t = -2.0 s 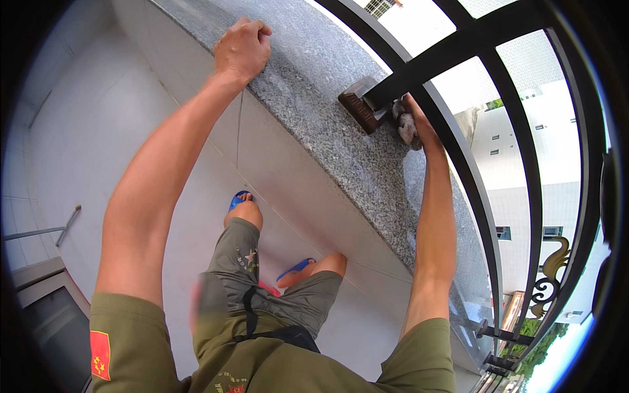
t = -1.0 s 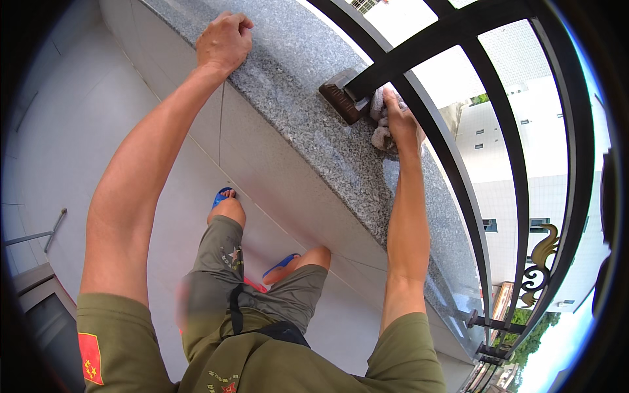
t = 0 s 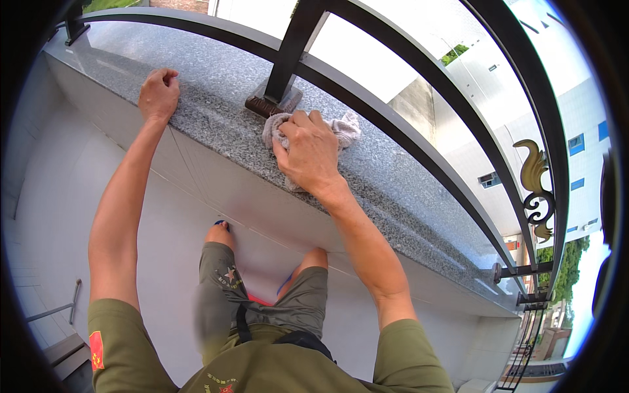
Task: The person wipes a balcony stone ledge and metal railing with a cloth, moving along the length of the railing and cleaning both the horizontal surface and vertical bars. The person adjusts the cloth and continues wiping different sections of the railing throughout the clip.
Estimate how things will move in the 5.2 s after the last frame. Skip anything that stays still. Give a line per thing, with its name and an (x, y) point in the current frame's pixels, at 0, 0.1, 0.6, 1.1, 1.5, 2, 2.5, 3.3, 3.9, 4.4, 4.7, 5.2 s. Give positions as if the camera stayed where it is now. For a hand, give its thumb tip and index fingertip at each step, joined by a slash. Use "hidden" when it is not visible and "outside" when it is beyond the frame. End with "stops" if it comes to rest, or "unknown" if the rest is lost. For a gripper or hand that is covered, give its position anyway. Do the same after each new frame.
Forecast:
grey cleaning cloth: (300, 138) (281, 132) (271, 118) (208, 101) (241, 92) (234, 107) (226, 120) (318, 108) (340, 108) (426, 156) (403, 153) (385, 157)
left hand: (171, 76)/(174, 73) (167, 76)/(169, 72) (283, 135)/(280, 112) (196, 64)/(207, 66) (279, 52)/(277, 46) (237, 93)/(233, 82) (241, 91)/(237, 82) (338, 84)/(329, 72) (329, 94)/(333, 74) (427, 176)/(439, 156) (392, 129)/(390, 103) (210, 100)/(211, 89)
right hand: (278, 137)/(286, 129) (272, 127)/(279, 120) (297, 95)/(293, 90) (436, 137)/(437, 159) (444, 141)/(443, 159) (443, 141)/(440, 155) (439, 139)/(436, 151) (439, 141)/(433, 157) (451, 140)/(444, 152) (459, 138)/(449, 144) (441, 140)/(452, 125) (378, 134)/(394, 110)

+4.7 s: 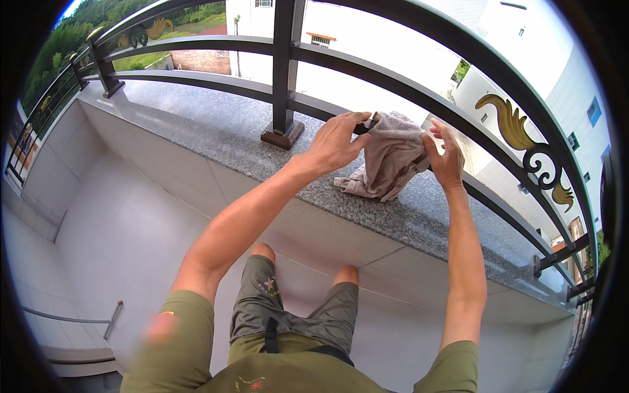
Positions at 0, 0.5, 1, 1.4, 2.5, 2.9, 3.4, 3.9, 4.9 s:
grey cleaning cloth: (390, 155) (378, 163) (320, 126) (426, 189) (373, 161) (464, 205) (458, 223) (461, 230) (369, 103)
left hand: (370, 135)/(367, 116) (237, 141)/(237, 133) (225, 139)/(226, 129) (217, 139)/(218, 129) (227, 140)/(228, 129) stops
right hand: (423, 135)/(433, 120) (368, 145)/(376, 122) (306, 112)/(312, 101) (439, 180)/(447, 153) (374, 149)/(377, 117) (473, 211)/(486, 188) (451, 219)/(461, 212) (467, 227)/(483, 223) (396, 92)/(399, 70)

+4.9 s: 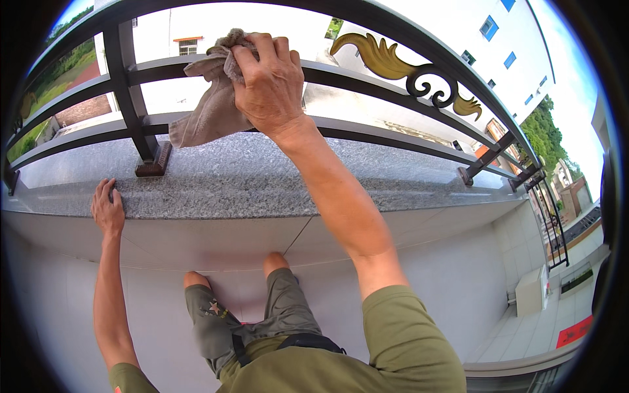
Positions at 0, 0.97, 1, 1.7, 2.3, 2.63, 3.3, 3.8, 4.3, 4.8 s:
grey cleaning cloth: (216, 95) (252, 94) (242, 92) (275, 76) (160, 78) (295, 88) outside (194, 13) (402, 34) (184, 24)
right hand: (242, 73)/(239, 49) (277, 70)/(257, 68) (257, 71)/(239, 68) (285, 51)/(289, 19) (159, 47)/(171, 43) (317, 72)/(313, 55) outside (185, 12)/outside (391, 28)/(415, 5) outside

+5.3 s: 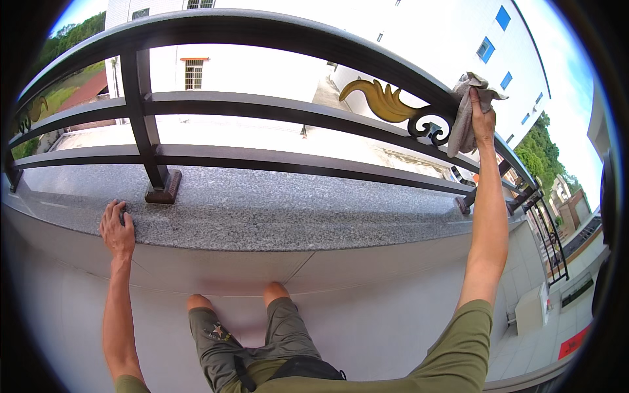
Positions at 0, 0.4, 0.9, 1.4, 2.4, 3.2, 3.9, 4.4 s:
grey cleaning cloth: (470, 108) (385, 53) (163, 39) (154, 107) (156, 134) (203, 164) (182, 190) (168, 226)
right hand: (470, 89)/(467, 97) (336, 24)/(356, 42) (107, 37)/(112, 23) (136, 131)/(124, 125) (146, 147)/(135, 144) (189, 165)/(191, 154) (187, 190)/(173, 178) (180, 232)/(160, 219)

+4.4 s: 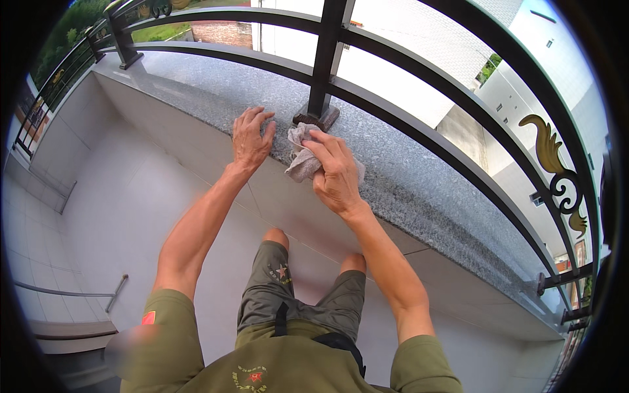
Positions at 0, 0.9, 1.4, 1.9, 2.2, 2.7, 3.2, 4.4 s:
grey cleaning cloth: (313, 154) (307, 129) (289, 127) (320, 132) (303, 131) (290, 110) (268, 123) (274, 89)
left hand: (271, 122)/(270, 113) (317, 129)/(299, 116) (291, 118)/(289, 107) (333, 142)/(335, 127) (301, 122)/(301, 110) (286, 76)/(297, 88) (253, 92)/(263, 93) (278, 67)/(290, 68)
right hand: (321, 166)/(308, 144) (437, 130)/(441, 146) (435, 128)/(440, 144) (438, 129)/(443, 145) (437, 130)/(442, 146) (438, 132)/(443, 148) (439, 130)/(444, 145) (437, 129)/(441, 150)

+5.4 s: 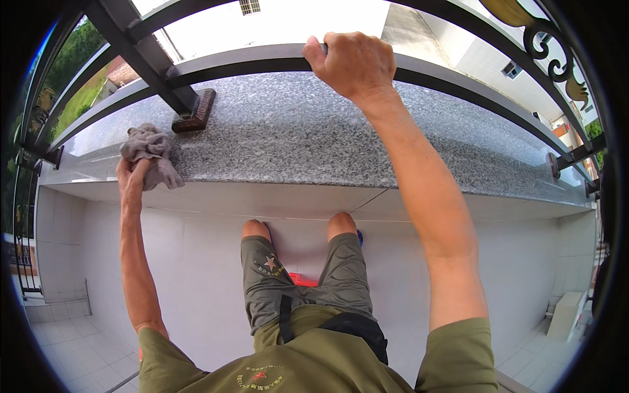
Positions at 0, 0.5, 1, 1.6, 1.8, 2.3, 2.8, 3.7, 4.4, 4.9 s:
grey cleaning cloth: (150, 152) (298, 104) (292, 72) (144, 148) (129, 153) (265, 100) (256, 107) (302, 110) (120, 155) (171, 156)
left hand: (145, 158)/(144, 149) (284, 125)/(291, 100) (293, 80)/(299, 63) (135, 172)/(137, 151) (134, 170)/(135, 152) (274, 90)/(280, 81) (257, 97)/(258, 87) (323, 128)/(338, 115) (133, 156)/(128, 139) (174, 176)/(168, 153)
right hand: (314, 41)/(337, 64) (309, 40)/(334, 55) (317, 38)/(339, 52) (311, 40)/(334, 53) (308, 40)/(332, 56) (311, 39)/(335, 57) (305, 40)/(334, 61) (317, 37)/(339, 55) (309, 38)/(334, 54) (327, 34)/(347, 47)

